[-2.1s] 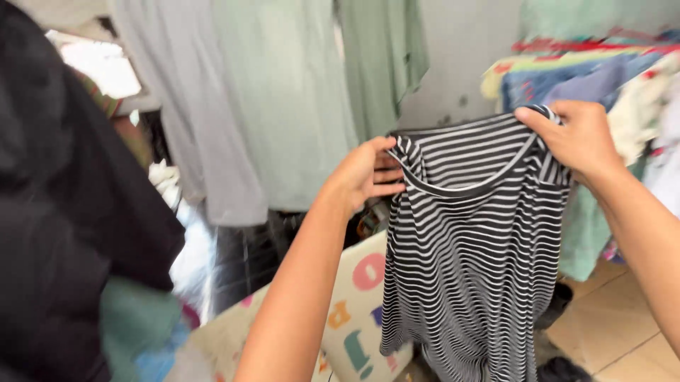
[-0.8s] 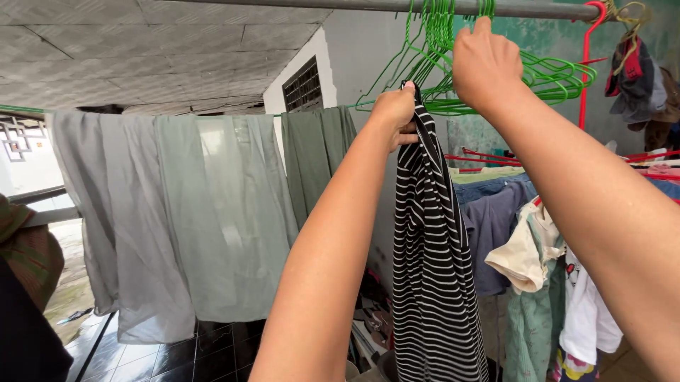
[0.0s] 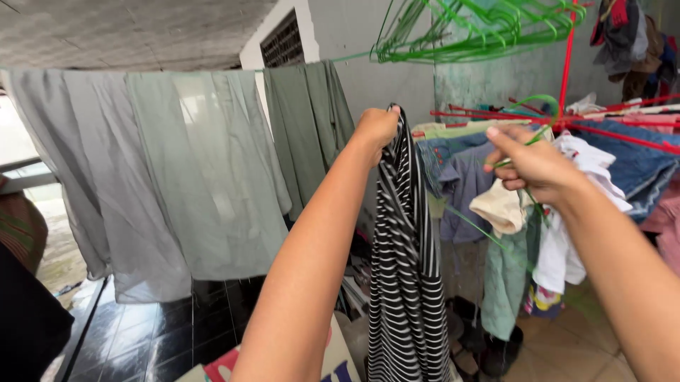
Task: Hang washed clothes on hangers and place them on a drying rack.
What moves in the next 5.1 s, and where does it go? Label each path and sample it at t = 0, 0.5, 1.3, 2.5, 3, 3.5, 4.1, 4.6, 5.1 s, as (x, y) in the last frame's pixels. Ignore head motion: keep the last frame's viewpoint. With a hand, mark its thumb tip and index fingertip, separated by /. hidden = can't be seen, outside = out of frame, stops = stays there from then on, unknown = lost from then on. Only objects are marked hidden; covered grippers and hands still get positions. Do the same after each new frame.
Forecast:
black and white striped shirt: (407, 265) (394, 332) (394, 357) (409, 337) (414, 361) (416, 370) (415, 374) outside outside
green wire hanger: (510, 191) (486, 169) (445, 188) (410, 257) (400, 264) (391, 270) (392, 271) (379, 276) (345, 290)
left hand: (396, 106)/(392, 122) (390, 181)/(385, 187) (369, 218)/(368, 215) (329, 239)/(325, 234) (331, 254)/(324, 249) (297, 286)/(305, 285) (294, 280)/(298, 278) (285, 331)/(273, 334) (227, 333)/(237, 325)
right hand: (489, 131)/(488, 135) (528, 147)/(522, 167) (487, 168)/(480, 187) (405, 250)/(417, 256) (380, 246)/(379, 250) (373, 249)/(371, 255) (369, 252)/(379, 259) (356, 261)/(364, 268) (328, 275)/(332, 285)

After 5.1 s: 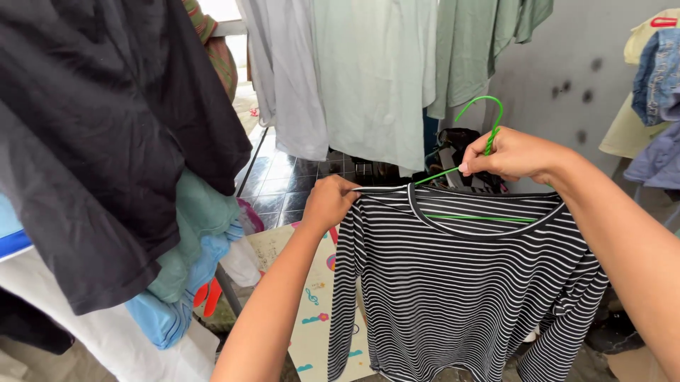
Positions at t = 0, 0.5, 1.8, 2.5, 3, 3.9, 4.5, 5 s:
black and white striped shirt: (462, 286) (451, 277) (246, 142) (202, 118) (179, 115) (220, 137) (195, 248) hidden
green wire hanger: (480, 188) (450, 180) outside outside outside hidden hidden hidden
left hand: (355, 192)/(363, 190) (340, 186)/(334, 172) (156, 40)/(159, 35) outside outside (223, 301)/(220, 297) outside outside
right hand: (467, 167)/(469, 178) (433, 153)/(440, 162) outside outside outside (246, 237)/(238, 229) outside outside

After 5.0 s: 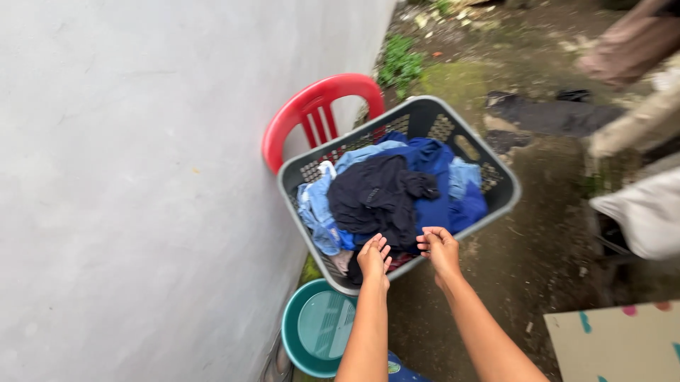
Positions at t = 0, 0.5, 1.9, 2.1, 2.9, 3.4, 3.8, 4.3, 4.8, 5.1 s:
black garment: (377, 198) (377, 198) (400, 178) (402, 204) (396, 204) (398, 209) (416, 218) (438, 235) (447, 241) (451, 222)
left hand: (376, 241)/(380, 234) (355, 234)/(352, 228) (350, 178)/(339, 167) (346, 186)/(340, 174) (390, 235)/(381, 228) (402, 242)/(387, 225) (405, 228)/(407, 227) (408, 223)/(414, 226) (396, 213)/(407, 210) (340, 206)/(349, 204)
right hand: (427, 233)/(424, 229) (384, 229)/(384, 223) (466, 141)/(463, 133) (458, 166)/(461, 150) (421, 243)/(421, 225) (422, 217)/(417, 218) (447, 220)/(447, 222) (476, 253)/(490, 243) (486, 221)/(474, 224) (539, 199)/(546, 185)

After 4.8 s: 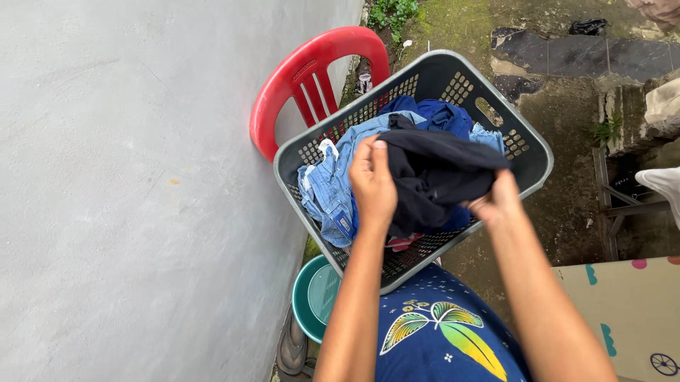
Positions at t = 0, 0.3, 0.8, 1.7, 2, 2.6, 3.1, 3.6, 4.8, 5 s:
black garment: (438, 175) (441, 151) (412, 184) (380, 172) (379, 167) (393, 156) (391, 156) (413, 162) (421, 166) (426, 171)
left hand: (377, 142)/(389, 139) (312, 138)/(324, 137) (346, 155)/(352, 154) (350, 190)/(352, 181) (387, 178)/(348, 169) (351, 167)/(334, 151) (394, 194)/(388, 158) (333, 213)/(341, 199) (417, 150)/(417, 152) (407, 147)/(411, 157)
right hand: (483, 151)/(471, 158) (542, 121)/(551, 103) (401, 223)/(396, 201) (391, 157)/(392, 148) (415, 125)/(414, 127) (464, 141)/(471, 133) (410, 179)/(408, 166) (502, 119)/(500, 118) (442, 130)/(463, 125) (451, 122)/(476, 115)

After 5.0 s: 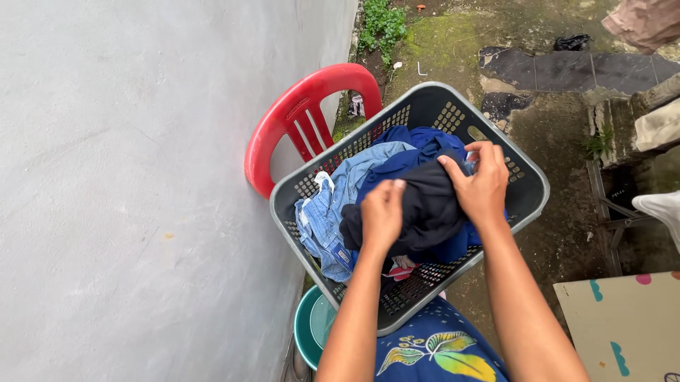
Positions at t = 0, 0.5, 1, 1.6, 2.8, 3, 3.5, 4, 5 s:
black garment: (420, 207) (415, 201) (415, 213) (423, 223) (420, 222) (415, 221) (420, 217) (421, 217) (386, 221)
left hand: (399, 183)/(404, 191) (375, 187)/(379, 186) (446, 216)/(421, 195) (379, 199)/(387, 201) (369, 205)/(382, 203) (363, 203)/(377, 196) (359, 205)/(375, 213) (383, 222)/(383, 204) (405, 215)/(387, 210)
right hand: (442, 158)/(468, 152) (407, 230)/(414, 217) (447, 174)/(443, 180) (442, 224)/(442, 220) (448, 184)/(451, 175) (450, 189)/(444, 189) (452, 161)/(450, 169) (457, 169)/(450, 176) (417, 232)/(416, 221)

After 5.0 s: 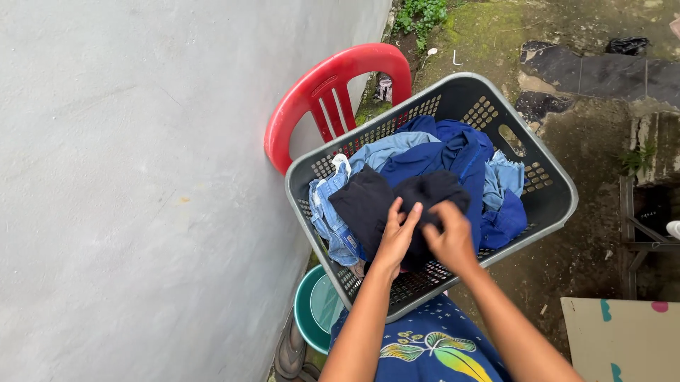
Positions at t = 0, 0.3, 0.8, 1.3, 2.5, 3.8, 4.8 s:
black garment: (398, 210) (393, 215) (396, 183) (384, 188) (378, 197) (360, 200) (382, 206)
left hand: (419, 206)/(400, 200) (394, 217)/(392, 208) (375, 190)/(361, 175) (382, 215)/(359, 201) (396, 216)/(397, 203) (388, 183)/(379, 177) (321, 217)/(316, 211)
right hand: (427, 226)/(428, 214) (427, 212)/(437, 208) (474, 180)/(474, 169) (428, 191)/(426, 196) (436, 152)/(423, 159) (411, 154)/(387, 153) (392, 211)/(395, 210)

